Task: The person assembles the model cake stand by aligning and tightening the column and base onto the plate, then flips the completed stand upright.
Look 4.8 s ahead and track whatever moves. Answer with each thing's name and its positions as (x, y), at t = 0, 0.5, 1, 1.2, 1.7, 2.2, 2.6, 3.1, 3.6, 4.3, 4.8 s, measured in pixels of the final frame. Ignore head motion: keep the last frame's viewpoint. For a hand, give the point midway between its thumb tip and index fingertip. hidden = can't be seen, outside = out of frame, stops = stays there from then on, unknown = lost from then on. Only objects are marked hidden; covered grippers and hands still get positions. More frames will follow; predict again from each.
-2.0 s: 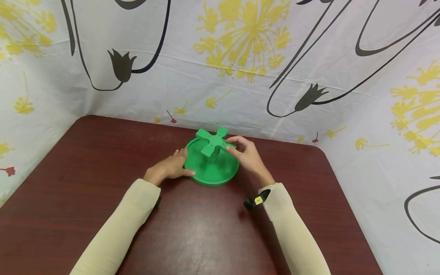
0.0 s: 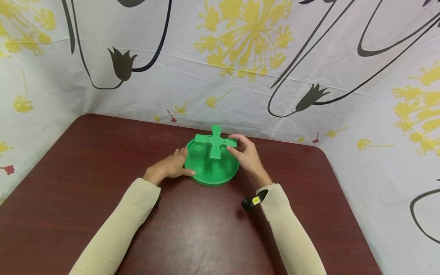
right hand: (231, 142) (229, 145) (225, 147) (225, 148) (238, 133) (232, 137) (232, 140) (230, 143) (227, 147) (234, 136) (230, 138)

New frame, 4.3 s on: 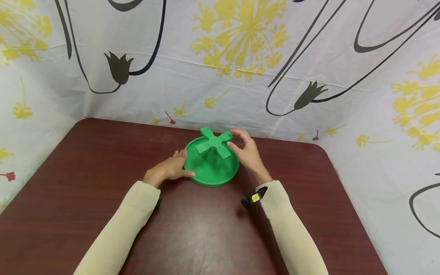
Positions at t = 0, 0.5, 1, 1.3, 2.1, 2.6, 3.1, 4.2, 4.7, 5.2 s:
green cross-shaped base: (215, 142) (215, 142) (215, 143) (215, 142) (215, 142) (215, 142) (215, 141) (221, 114) (220, 111) (220, 107)
round green plate: (212, 163) (212, 163) (212, 163) (212, 163) (212, 163) (212, 163) (211, 162) (219, 146) (220, 138) (221, 133)
short green column: (212, 157) (212, 157) (212, 157) (212, 157) (212, 157) (212, 157) (211, 158) (220, 131) (220, 119) hidden
right hand: (232, 136) (229, 138) (227, 141) (227, 141) (238, 143) (236, 163) (237, 163) (253, 144) (253, 142) (254, 137)

